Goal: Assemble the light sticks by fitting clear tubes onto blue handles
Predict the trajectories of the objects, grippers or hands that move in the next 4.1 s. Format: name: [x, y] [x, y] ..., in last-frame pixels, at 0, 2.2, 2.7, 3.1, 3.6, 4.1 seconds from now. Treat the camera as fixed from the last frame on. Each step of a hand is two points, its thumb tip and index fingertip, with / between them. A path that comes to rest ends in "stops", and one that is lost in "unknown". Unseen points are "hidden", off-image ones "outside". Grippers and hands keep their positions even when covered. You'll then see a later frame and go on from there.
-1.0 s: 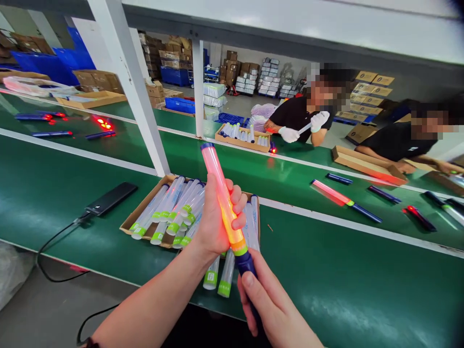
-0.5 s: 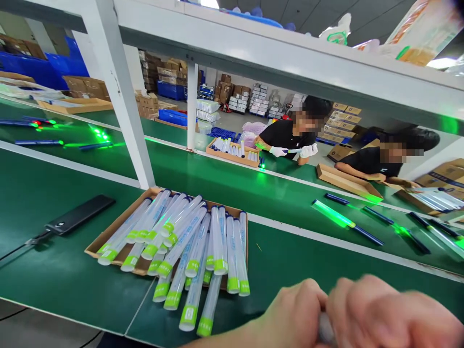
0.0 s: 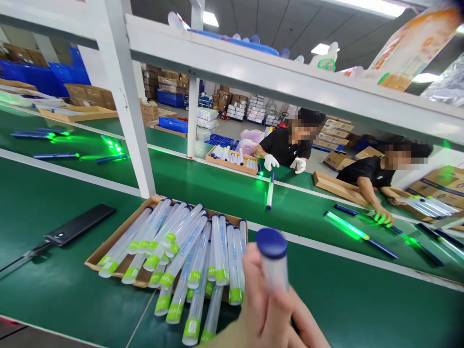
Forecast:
clear tube with green label: hidden hidden [178, 205] [205, 219] [204, 220] [209, 216]
blue handle: hidden hidden [218, 274] [241, 297] [231, 291] [235, 291]

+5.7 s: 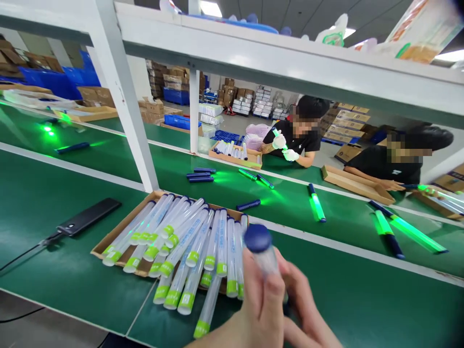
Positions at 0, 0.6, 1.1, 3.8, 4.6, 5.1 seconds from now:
clear tube with green label: hidden [187, 204] [206, 216] [276, 236] [336, 218] [336, 218]
blue handle: [248, 205] [248, 205] [249, 290] hidden [373, 250] [373, 250]
clear tube with green label: hidden hidden hidden hidden [184, 216] [172, 191]
blue handle: hidden hidden hidden [156, 181] [201, 194] [216, 245]
right hand: [279, 297]/[277, 261] [276, 201]/[281, 201] [252, 293]/[246, 255] [273, 273]/[265, 249] [190, 183]/[195, 182] [212, 232]/[207, 230]

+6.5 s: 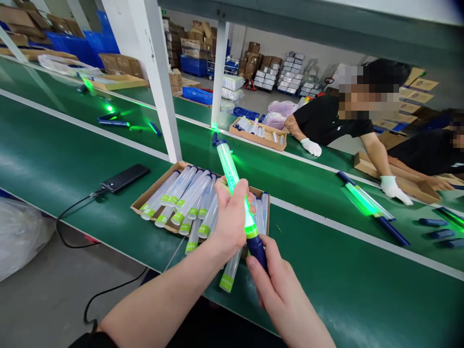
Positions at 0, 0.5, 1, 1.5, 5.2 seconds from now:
clear tube with green label: [236, 189] [251, 188] [267, 201] [282, 215] [453, 236]
blue handle: [259, 261] [271, 271] hidden hidden outside
left hand: [252, 178]/[236, 184] [271, 178]/[257, 181] unknown
right hand: [250, 254]/[246, 241] [265, 253]/[262, 232] unknown

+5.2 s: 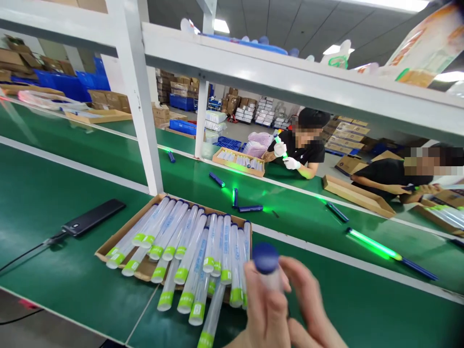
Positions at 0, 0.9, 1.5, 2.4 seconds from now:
clear tube with green label: [269, 276] [319, 209] stops
clear tube with green label: [190, 247] [194, 232] [202, 236] [195, 245]
blue handle: [250, 209] [283, 222] [230, 316] outside
left hand: [299, 295]/[295, 266] [197, 214]/[198, 214] [206, 202]/[207, 209] [219, 215]/[212, 215]
right hand: [279, 305]/[272, 271] [278, 210]/[281, 211] [224, 327]/[229, 285] [235, 322]/[217, 309]

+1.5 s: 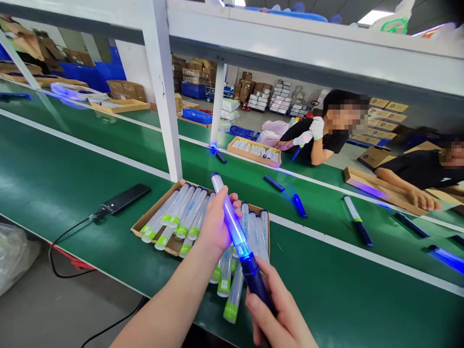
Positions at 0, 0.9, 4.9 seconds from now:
clear tube with green label: [231, 217] [234, 222] [348, 214]
blue handle: [258, 288] [254, 312] [388, 239]
left hand: [228, 187]/[229, 193] [245, 199]/[235, 199] [240, 181]/[240, 186]
right hand: [249, 297]/[249, 264] [262, 294]/[240, 282] [265, 282]/[251, 258]

